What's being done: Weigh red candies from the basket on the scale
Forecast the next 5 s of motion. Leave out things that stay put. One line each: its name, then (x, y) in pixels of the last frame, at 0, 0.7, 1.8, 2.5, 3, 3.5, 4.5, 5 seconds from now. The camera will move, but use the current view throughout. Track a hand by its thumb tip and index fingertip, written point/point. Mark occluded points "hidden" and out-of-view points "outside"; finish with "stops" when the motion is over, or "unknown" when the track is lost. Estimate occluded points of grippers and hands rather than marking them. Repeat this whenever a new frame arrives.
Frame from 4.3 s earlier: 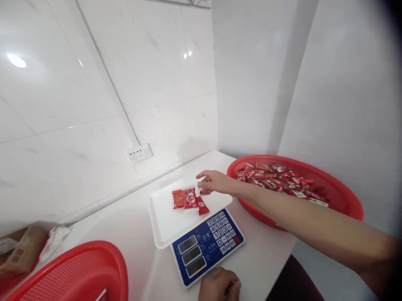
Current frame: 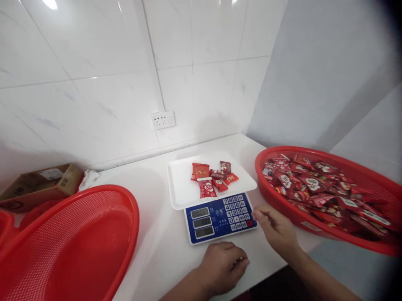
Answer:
red candy packet with round white logo: (207, 188) (207, 188) (207, 188) (207, 188) (207, 188) (201, 187) (227, 182) (227, 182)
orange-red candy packet with gold print: (200, 171) (200, 171) (200, 171) (200, 171) (200, 171) (200, 171) (204, 166) (209, 168)
small red candy with white emblem: (219, 185) (219, 185) (244, 259) (248, 254) stops
maroon candy packet with white lettering: (217, 175) (217, 175) (217, 175) (217, 175) (217, 175) (217, 175) (220, 187) (221, 188)
left hand: (246, 263)/(250, 265) (207, 210)/(209, 206) (247, 261)/(254, 248) (250, 259)/(250, 261) (229, 212)/(224, 199) (200, 189)/(198, 183) (218, 181)/(213, 182) (216, 177)/(211, 170)
right hand: (254, 212)/(253, 218) (243, 242)/(254, 256) (249, 254)/(238, 244) (252, 245)/(251, 255) (249, 249)/(248, 257) stops

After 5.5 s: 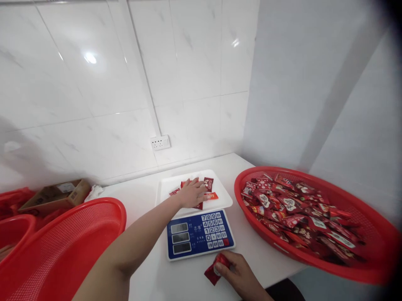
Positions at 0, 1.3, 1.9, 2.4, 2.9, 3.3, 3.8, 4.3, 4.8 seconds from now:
red candy packet with round white logo: (175, 193) (180, 195) (178, 196) (179, 197) (175, 195) (172, 196) (131, 228) (67, 277) (67, 277)
small maroon candy packet: (209, 183) (200, 190) stops
left hand: (209, 198)/(210, 192) (179, 193)/(180, 184) (174, 201)/(180, 190) (174, 199)/(181, 188) (171, 196)/(177, 189) (166, 198)/(174, 192) (120, 208)/(125, 200) (194, 206)/(201, 198) unknown

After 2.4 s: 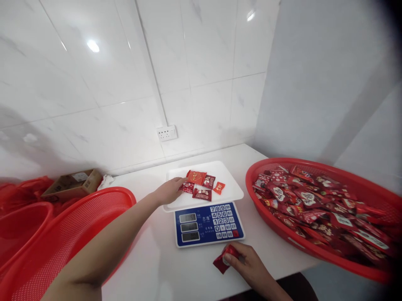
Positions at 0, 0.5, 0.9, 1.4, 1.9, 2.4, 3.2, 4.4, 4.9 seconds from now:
red candy packet with round white logo: (187, 188) (183, 186) (180, 187) (140, 216) (85, 258) (85, 258) (85, 258) (85, 258) hidden
maroon candy packet with white lettering: (202, 194) (202, 194) (202, 194) (202, 194) (205, 194) hidden hidden hidden (108, 230)
left hand: (182, 190)/(189, 179) (179, 187)/(185, 180) (174, 188)/(182, 183) (129, 197)/(134, 190) (202, 197)/(210, 189) unknown

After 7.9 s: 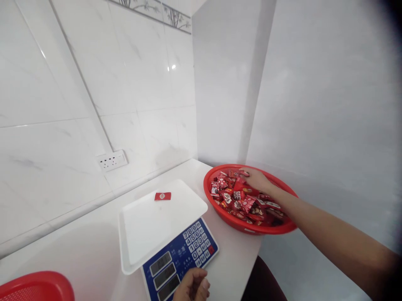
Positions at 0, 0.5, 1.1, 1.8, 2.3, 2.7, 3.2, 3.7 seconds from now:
red cartoon candy packet: hidden hidden (165, 223) (146, 223) stops
long dark red packet with white label: hidden (244, 163) (211, 227) (196, 275) (208, 295) outside outside (215, 292)
small dark red patterned candy: hidden hidden (210, 202) (188, 206) (177, 208) (186, 205) (177, 213) (177, 213)
right hand: (242, 175)/(236, 173) (235, 164)/(234, 162) (198, 210)/(196, 204) (195, 278)/(177, 257) (171, 215)/(165, 200) (183, 207)/(178, 194) (191, 233)/(188, 233) (215, 281)/(226, 299)

